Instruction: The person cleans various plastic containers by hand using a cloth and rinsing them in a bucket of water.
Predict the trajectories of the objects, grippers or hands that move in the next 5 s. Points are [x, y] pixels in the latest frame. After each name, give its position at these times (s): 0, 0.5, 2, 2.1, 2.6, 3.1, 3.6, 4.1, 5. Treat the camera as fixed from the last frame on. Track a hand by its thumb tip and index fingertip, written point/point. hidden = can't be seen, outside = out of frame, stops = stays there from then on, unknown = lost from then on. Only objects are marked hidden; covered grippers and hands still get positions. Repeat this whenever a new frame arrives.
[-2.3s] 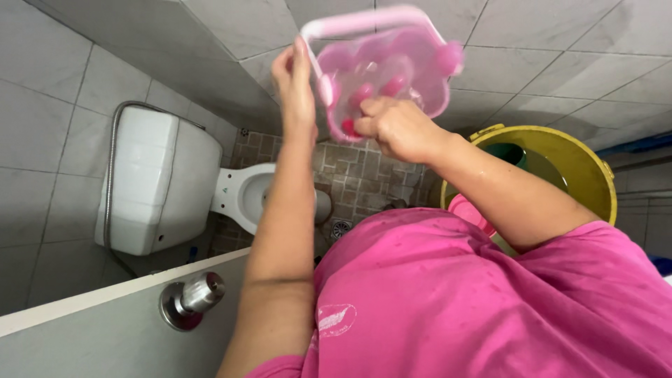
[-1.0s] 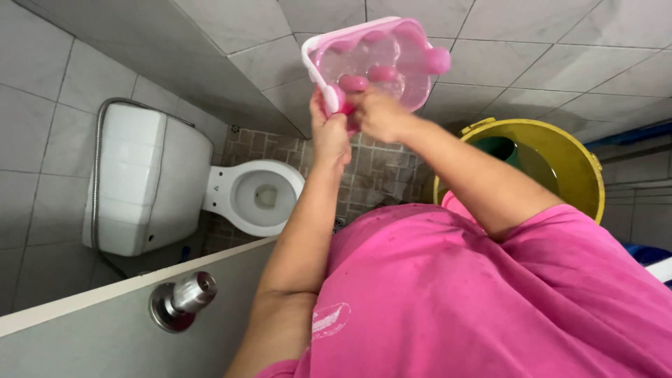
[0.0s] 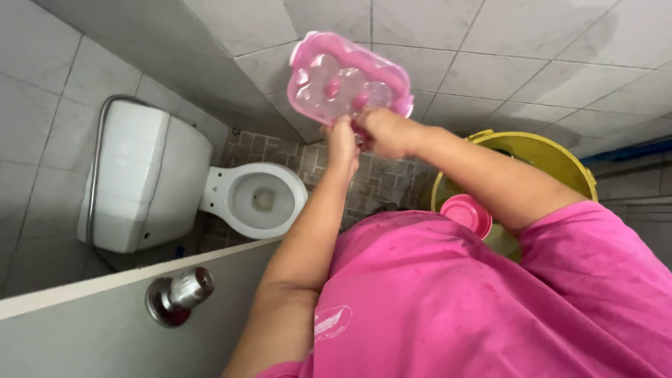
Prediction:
translucent pink plastic caddy with handle: [349, 84] [378, 103] [362, 94] [344, 106] [378, 102] [384, 96] [383, 98] [347, 83] [367, 81]
bright pink cloth: [360, 131] [361, 75] [346, 149] [349, 142] [434, 99] [440, 31] [432, 44] [379, 71] [346, 86]
left hand: [346, 111]/[348, 112] [374, 129]/[357, 115] [332, 90]/[354, 101] [302, 87]/[347, 86] [292, 88]/[332, 84] [336, 88]/[344, 88] [349, 89]/[360, 99] [344, 92]/[349, 89] [327, 89]/[327, 89]
right hand: [360, 149]/[361, 135] [352, 74]/[358, 64] [354, 164]/[347, 157] [366, 154]/[351, 149] [444, 65]/[420, 87] [428, 34]/[437, 35] [425, 43]/[436, 24] [387, 74]/[378, 61] [354, 100]/[350, 77]

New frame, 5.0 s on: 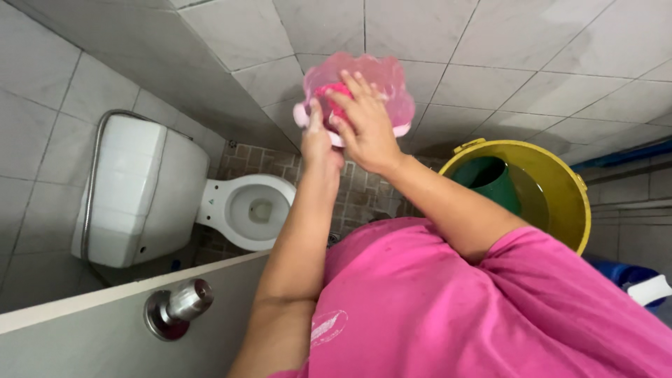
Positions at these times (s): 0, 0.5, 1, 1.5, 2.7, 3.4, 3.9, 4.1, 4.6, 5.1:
translucent pink plastic caddy with handle: [355, 94] [360, 86] [342, 88] [336, 82] [367, 115] [369, 126] [386, 126] [389, 110] [395, 145] [386, 110]
bright pink cloth: [334, 100] [314, 117] [342, 93] [415, 53] [406, 72] [403, 69] [367, 93] [368, 121] [378, 138] [381, 115]
left hand: [317, 103]/[317, 103] [316, 123]/[335, 110] [314, 125]/[331, 110] [317, 130]/[328, 111] [371, 165]/[353, 153] [367, 127]/[342, 130] [383, 144]/[360, 145] [399, 155]/[371, 153] [392, 173]/[371, 162] [401, 168]/[379, 162]
right hand: [343, 113]/[337, 92] [332, 131]/[327, 110] [362, 98]/[361, 69] [404, 58]/[407, 50] [408, 64]/[413, 59] [418, 50]/[405, 44] [382, 102]/[376, 96] [371, 137]/[368, 130] [376, 138]/[369, 136] [379, 88]/[373, 90]

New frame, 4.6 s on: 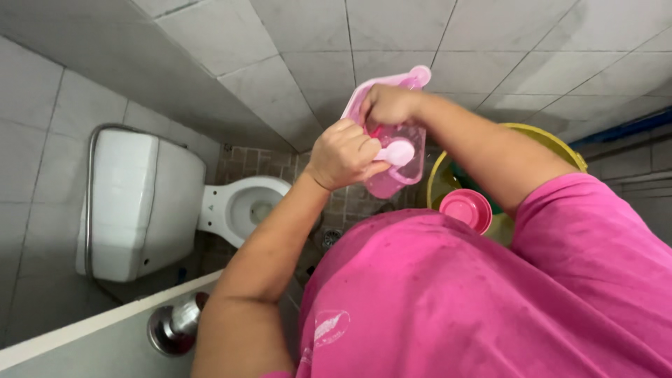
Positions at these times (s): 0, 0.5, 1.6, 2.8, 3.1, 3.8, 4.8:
translucent pink plastic caddy with handle: [391, 136] [378, 101] [373, 70] [371, 117] [367, 120] [366, 112] [353, 113]
bright pink cloth: [375, 130] [375, 106] [355, 101] [393, 69] [381, 70] [369, 68] [364, 88]
left hand: [389, 165]/[368, 156] [398, 159]/[375, 155] [339, 113]/[305, 85] [356, 132]/[335, 100] [353, 131]/[330, 99] [339, 129]/[309, 92] [312, 111]/[305, 88]
right hand: [373, 130]/[366, 128] [371, 79]/[365, 82] [336, 107]/[333, 88] [390, 75]/[384, 62] [380, 82]/[368, 68] [375, 88]/[367, 65] [368, 96]/[351, 86]

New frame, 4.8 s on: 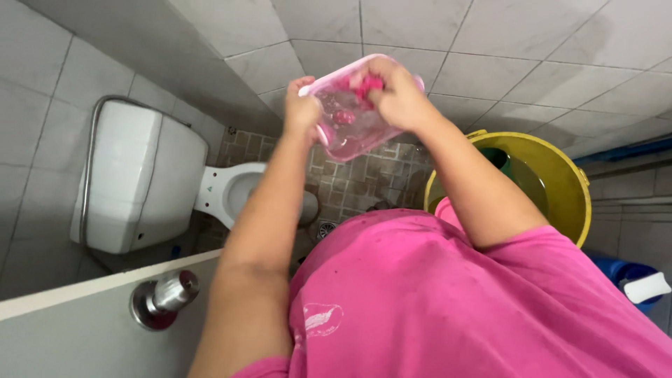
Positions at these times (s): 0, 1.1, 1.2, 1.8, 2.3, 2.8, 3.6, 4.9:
translucent pink plastic caddy with handle: [357, 110] [394, 126] [390, 122] [370, 122] [375, 97] [359, 69] [366, 71] [374, 100]
bright pink cloth: [369, 87] [407, 47] [413, 46] [397, 64] [396, 47] [402, 28] [410, 33] [374, 94]
left hand: [316, 105]/[312, 81] [345, 85]/[349, 103] [343, 84]/[348, 104] [347, 80]/[350, 104] [307, 63]/[332, 88] [293, 82]/[317, 78] [310, 87]/[335, 83] [346, 79]/[357, 97]
right hand: [372, 95]/[356, 84] [392, 29]/[395, 18] [391, 49]/[393, 34] [382, 60]/[382, 71] [379, 42]/[386, 36] [392, 40]/[408, 13] [399, 30]/[415, 12] [373, 90]/[369, 74]

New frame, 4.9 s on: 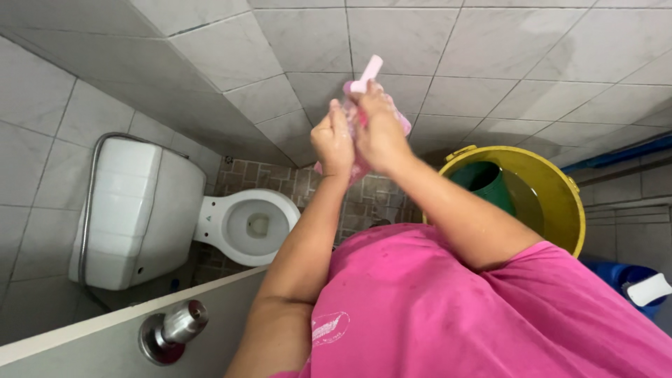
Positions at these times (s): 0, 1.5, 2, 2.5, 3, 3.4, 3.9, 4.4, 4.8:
translucent pink plastic caddy with handle: [362, 121] [386, 139] [378, 148] [381, 150] [377, 135] [375, 113] [369, 98] [407, 102] [396, 95]
bright pink cloth: [362, 116] [373, 90] [362, 87] [419, 45] [412, 101] [424, 84] [443, 61] [382, 97] [375, 92]
left hand: [335, 103]/[346, 119] [376, 116]/[356, 108] [355, 118]/[354, 119] [353, 120]/[350, 124] [323, 79]/[325, 101] [310, 86]/[296, 75] [349, 148]/[344, 128] [369, 153]/[372, 138] [365, 146]/[365, 124]
right hand: [361, 112]/[356, 98] [357, 70]/[375, 83] [361, 75]/[375, 84] [423, 30]/[416, 42] [418, 68]/[392, 80] [427, 104]/[406, 61] [426, 69]/[415, 54] [401, 69]/[371, 71] [396, 65]/[370, 70]

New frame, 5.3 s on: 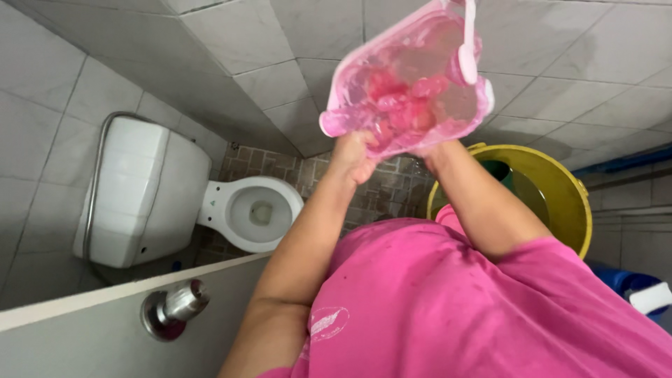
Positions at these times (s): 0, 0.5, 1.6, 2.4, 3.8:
translucent pink plastic caddy with handle: [410, 86] [355, 83] [353, 113] [357, 136] [364, 146]
bright pink cloth: [391, 89] [381, 76] [479, 113] hidden [622, 277]
pink plastic water dipper: [448, 217] [448, 217] [448, 217] [448, 217] [428, 105]
left hand: [375, 138]/[378, 118] [340, 124]/[316, 103] [337, 145]/[335, 135] [331, 174]/[333, 161] [344, 155]/[343, 149]
right hand: [406, 84]/[383, 85] [373, 91]/[379, 63] [465, 122]/[459, 112] unknown

